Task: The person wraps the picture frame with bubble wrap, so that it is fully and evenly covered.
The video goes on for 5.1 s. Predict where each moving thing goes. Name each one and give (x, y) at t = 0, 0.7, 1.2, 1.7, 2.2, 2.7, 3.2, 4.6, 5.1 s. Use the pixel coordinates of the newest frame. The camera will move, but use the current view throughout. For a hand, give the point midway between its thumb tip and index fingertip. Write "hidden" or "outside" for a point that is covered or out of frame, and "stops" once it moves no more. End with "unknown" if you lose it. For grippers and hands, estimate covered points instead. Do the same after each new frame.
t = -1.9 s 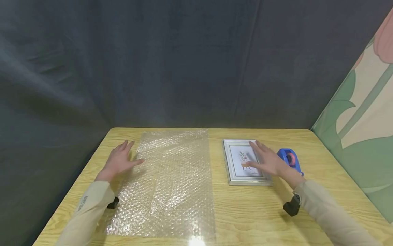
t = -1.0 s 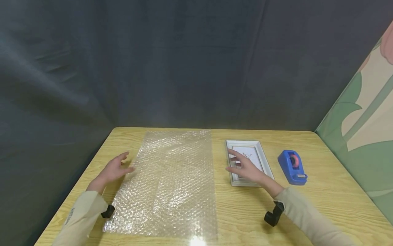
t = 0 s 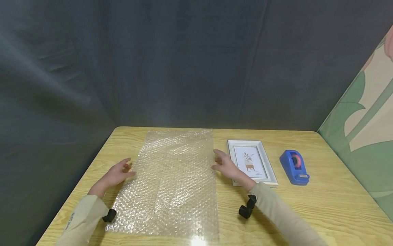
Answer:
left hand: (137, 166) (139, 170) (139, 167) (133, 177) (131, 187) (129, 182) (125, 188) (125, 176) (176, 154)
right hand: (217, 158) (218, 159) (218, 155) (219, 149) (218, 146) (222, 151) (222, 151) (225, 145) (241, 136)

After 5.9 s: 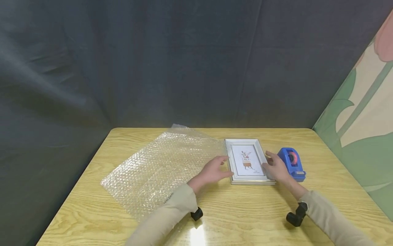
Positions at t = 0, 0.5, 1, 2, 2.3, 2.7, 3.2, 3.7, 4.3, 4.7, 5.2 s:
white picture frame: (248, 161) (249, 161) (252, 166) (254, 168) (254, 168) (257, 166) (244, 161) (225, 162) (202, 162) (188, 164) (179, 164)
left hand: (235, 165) (240, 170) (242, 172) (244, 175) (243, 173) (245, 168) (229, 157) (210, 158) (188, 160) (174, 163) (166, 163)
right hand: (269, 158) (270, 161) (274, 166) (275, 169) (277, 169) (281, 165) (268, 159) (249, 159) (226, 160) (212, 164) (202, 166)

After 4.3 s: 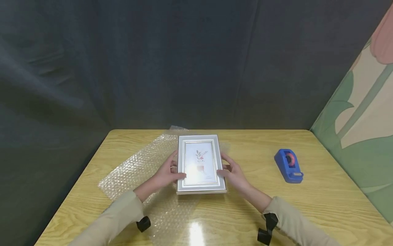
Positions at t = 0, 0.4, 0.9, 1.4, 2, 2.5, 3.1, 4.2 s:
white picture frame: (200, 163) (186, 166) (177, 165) (173, 162) (171, 163) (170, 165) stops
left hand: (186, 162) (172, 164) (164, 164) (161, 161) (161, 162) (162, 165) (157, 175) (157, 178)
right hand: (223, 161) (210, 166) (200, 167) (195, 164) (193, 166) (192, 168) (196, 174) (195, 175)

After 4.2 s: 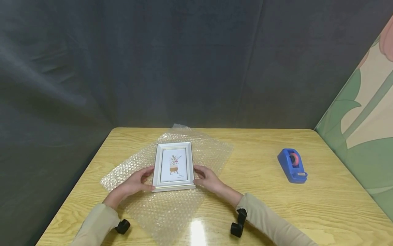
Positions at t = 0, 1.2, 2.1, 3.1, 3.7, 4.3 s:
clear bubble wrap sheet: (170, 178) (170, 178) (186, 181) (186, 175) stops
white picture frame: (174, 166) (174, 166) (189, 175) stops
left hand: (159, 177) (160, 165) (175, 174) (170, 158) (176, 170) (177, 171)
right hand: (197, 173) (184, 212) (203, 212) (202, 176) (202, 177) (203, 180)

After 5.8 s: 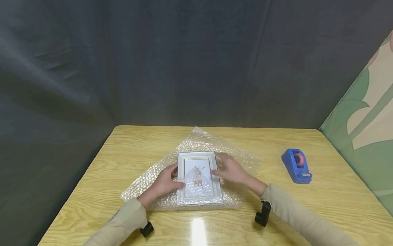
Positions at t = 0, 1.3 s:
right hand: (218, 162) (216, 136)

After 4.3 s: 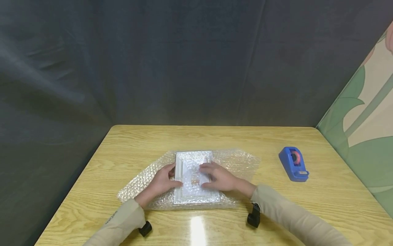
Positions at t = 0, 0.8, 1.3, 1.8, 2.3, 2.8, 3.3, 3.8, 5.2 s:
clear bubble wrap sheet: (193, 179) (193, 179) (194, 173) (195, 172) (194, 172) (194, 172) (194, 172) (194, 171) (185, 172)
left hand: (184, 173) (191, 173) (197, 173) stops
right hand: (204, 177) (204, 178) (205, 172) (206, 171) (244, 154) (260, 154) (261, 151) (253, 161) (214, 156)

